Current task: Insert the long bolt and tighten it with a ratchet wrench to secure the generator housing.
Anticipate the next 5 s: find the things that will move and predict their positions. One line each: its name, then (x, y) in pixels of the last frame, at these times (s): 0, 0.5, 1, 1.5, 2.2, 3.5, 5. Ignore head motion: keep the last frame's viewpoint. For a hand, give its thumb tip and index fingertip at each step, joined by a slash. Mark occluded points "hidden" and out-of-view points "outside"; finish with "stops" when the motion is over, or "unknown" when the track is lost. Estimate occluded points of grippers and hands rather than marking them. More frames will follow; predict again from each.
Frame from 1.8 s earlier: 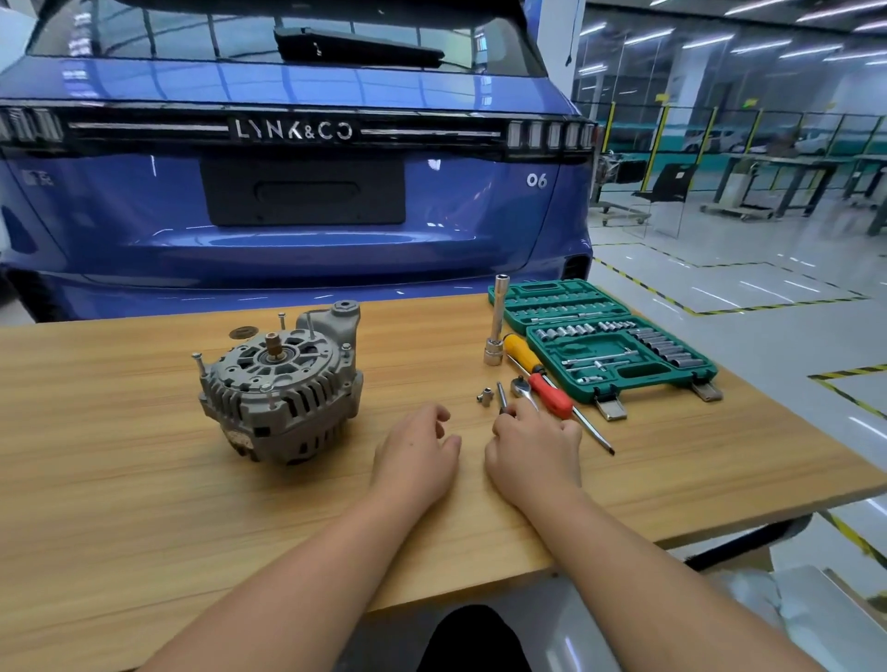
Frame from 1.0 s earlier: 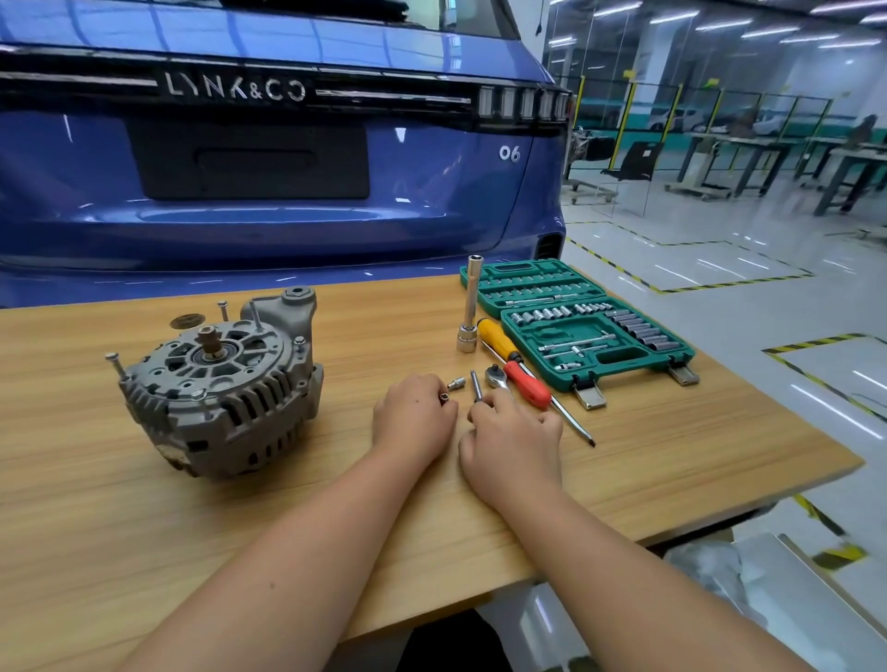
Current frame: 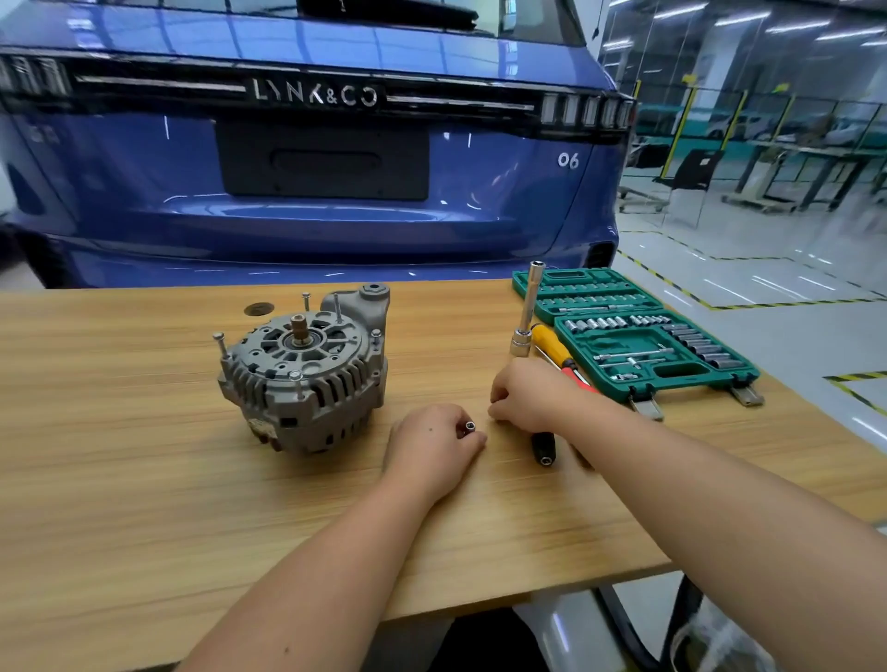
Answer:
small chrome socket: (468, 427) (466, 449) (448, 469) (450, 477) (450, 475) hidden hidden
black-handled socket driver: (542, 443) (533, 397) (542, 347) (458, 411) stops
left hand: (481, 426)/(468, 425) (483, 454)/(466, 446) (465, 471)/(451, 461) (467, 478)/(451, 484) (468, 476)/(452, 483) (465, 448)/(450, 476) (452, 446)/(439, 460)
right hand: (491, 405)/(492, 400) (525, 445)/(539, 428) (536, 290)/(530, 284) (455, 354)/(460, 337) (444, 362)/(454, 343) (528, 391)/(532, 387) (496, 363)/(448, 317)

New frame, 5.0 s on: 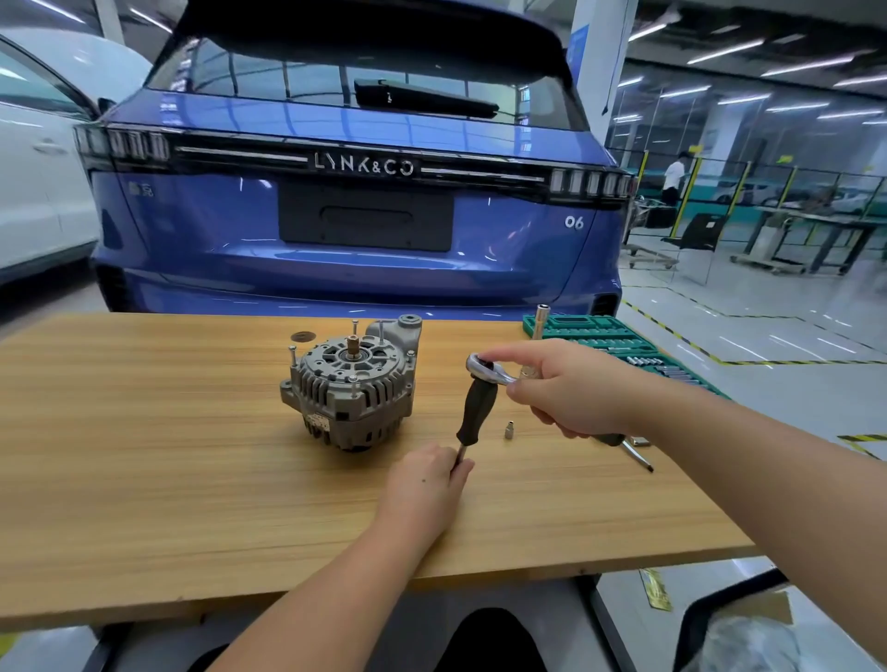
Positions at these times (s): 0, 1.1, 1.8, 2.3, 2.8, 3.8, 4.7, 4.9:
black-handled socket driver: (473, 420) (473, 418) (469, 415) (465, 415) (466, 418) (443, 408) (418, 269) (416, 269)
green-handled ratchet wrench: (554, 405) (565, 400) (537, 376) (530, 376) (544, 398) (513, 352) (469, 190) (466, 190)
left hand: (468, 448)/(457, 463) (470, 454)/(461, 466) (470, 458)/(464, 468) (468, 456)/(463, 473) (468, 455)/(464, 468) (452, 451)/(443, 473) (361, 323)/(369, 322) (382, 306)/(382, 296)
right hand: (507, 373)/(472, 337) (520, 372)/(481, 342) (512, 375)/(466, 345) (504, 378)/(457, 348) (482, 358)/(469, 369) (456, 331)/(435, 352) (419, 189)/(420, 212) (422, 176)/(413, 209)

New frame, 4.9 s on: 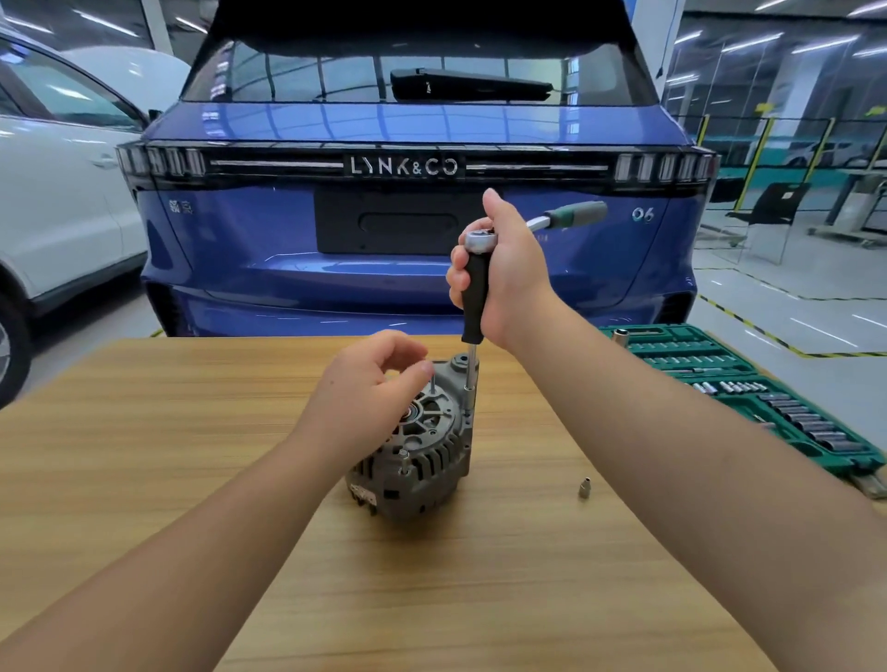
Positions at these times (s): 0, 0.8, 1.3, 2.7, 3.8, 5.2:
green-handled ratchet wrench: (545, 222) (428, 265) (408, 258) (535, 246) (493, 262) (498, 264)
left hand: (434, 361)/(435, 351) (483, 380)/(481, 383) (483, 365)/(485, 381) (479, 376)/(482, 380) stops
right hand: (480, 196)/(470, 240) (447, 255)/(444, 258) (437, 252)/(409, 223) (508, 229)/(445, 213) (480, 263)/(454, 223) (489, 253)/(462, 221)

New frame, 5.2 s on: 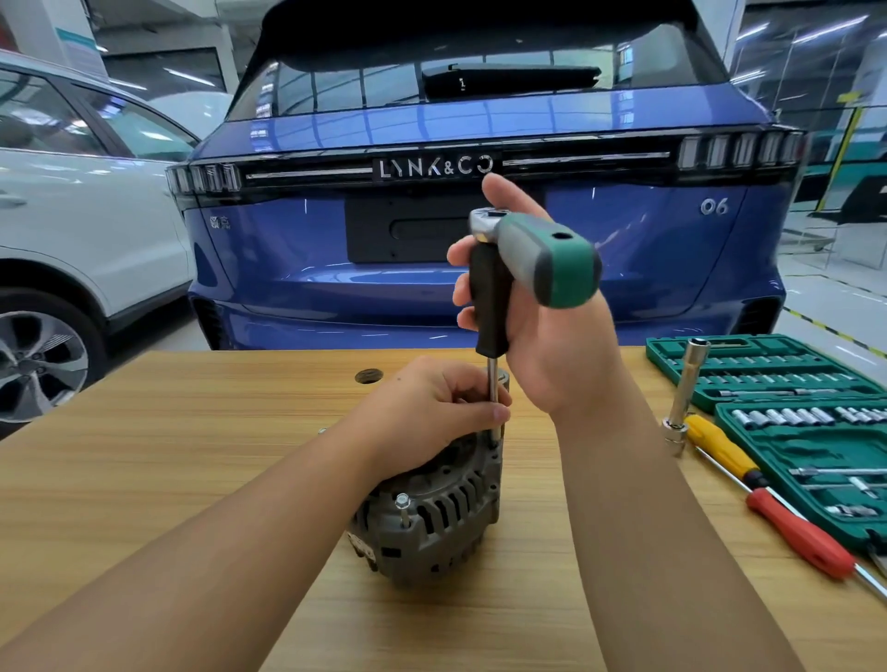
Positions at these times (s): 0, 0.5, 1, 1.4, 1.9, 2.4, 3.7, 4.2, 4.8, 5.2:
black-handled socket driver: (492, 327) (502, 328) (483, 331) (507, 351) (488, 337) (486, 331) (490, 336) (490, 333) (487, 335) (501, 363)
green-handled ratchet wrench: (527, 245) (491, 192) (575, 239) (463, 194) (586, 197) (518, 272) (579, 275) (519, 204) (594, 253) (470, 194)
right hand: (513, 229)/(477, 189) (500, 212)/(486, 215) (475, 244)/(455, 192) (475, 222)/(525, 184) (481, 232)/(494, 196) (484, 219)/(462, 202) (498, 209)/(467, 204) (494, 229)/(472, 222) (503, 214)/(465, 193) (473, 214)/(530, 188)

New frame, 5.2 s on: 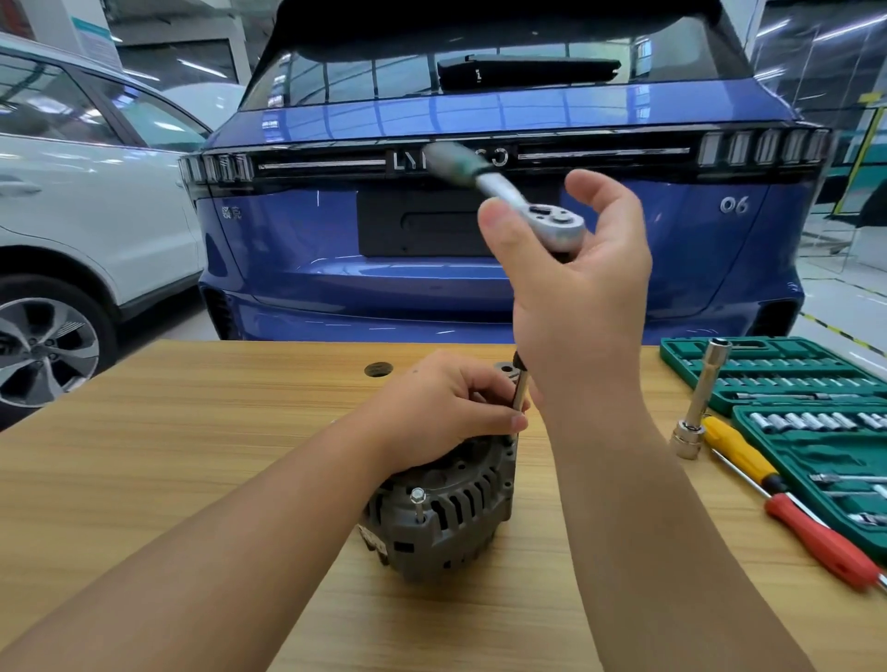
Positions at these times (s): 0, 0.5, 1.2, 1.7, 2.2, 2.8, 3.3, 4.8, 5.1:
black-handled socket driver: (520, 359) (513, 331) (530, 347) (513, 326) (507, 331) (511, 331) (514, 331) (507, 337) (532, 330)
green-handled ratchet wrench: (495, 183) (611, 188) (464, 188) (659, 222) (452, 279) (652, 235) (477, 265) (545, 300) (520, 192)
right hand: (498, 203)/(556, 178) (498, 240)/(523, 200) (507, 208)/(533, 205) (491, 235)/(505, 193) (490, 220)/(498, 192) (483, 251)/(494, 210) (513, 217)/(502, 197) (512, 208)/(496, 202) (525, 218)/(518, 226)

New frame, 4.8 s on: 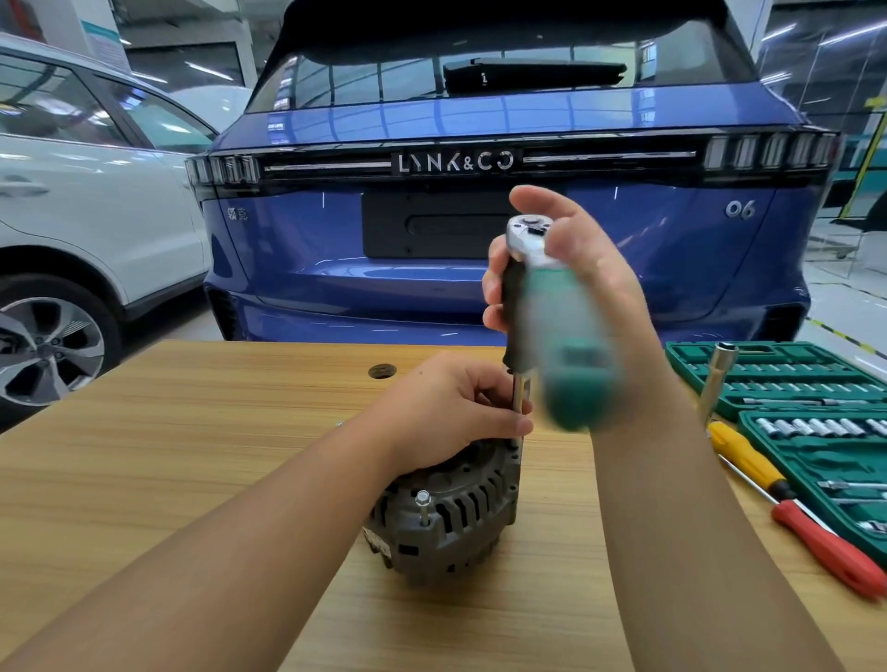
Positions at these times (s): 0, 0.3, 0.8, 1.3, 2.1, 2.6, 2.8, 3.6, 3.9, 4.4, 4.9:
black-handled socket driver: (514, 339) (539, 333) (523, 332) (518, 340) (521, 334) (524, 341) (541, 354) (522, 335) (522, 334) (534, 341) (510, 341)
green-handled ratchet wrench: (553, 302) (529, 195) (658, 210) (643, 281) (644, 246) (489, 289) (531, 190) (692, 223) (691, 234) (627, 207) (669, 212)
right hand: (521, 210)/(504, 204) (534, 220)/(526, 228) (523, 232)/(550, 208) (582, 231)/(493, 202) (504, 250)/(508, 202) (520, 229)/(521, 191) (526, 217)/(553, 206) (520, 235)/(518, 200) (518, 224)/(531, 192) (592, 190)/(518, 207) (495, 226)/(505, 218)

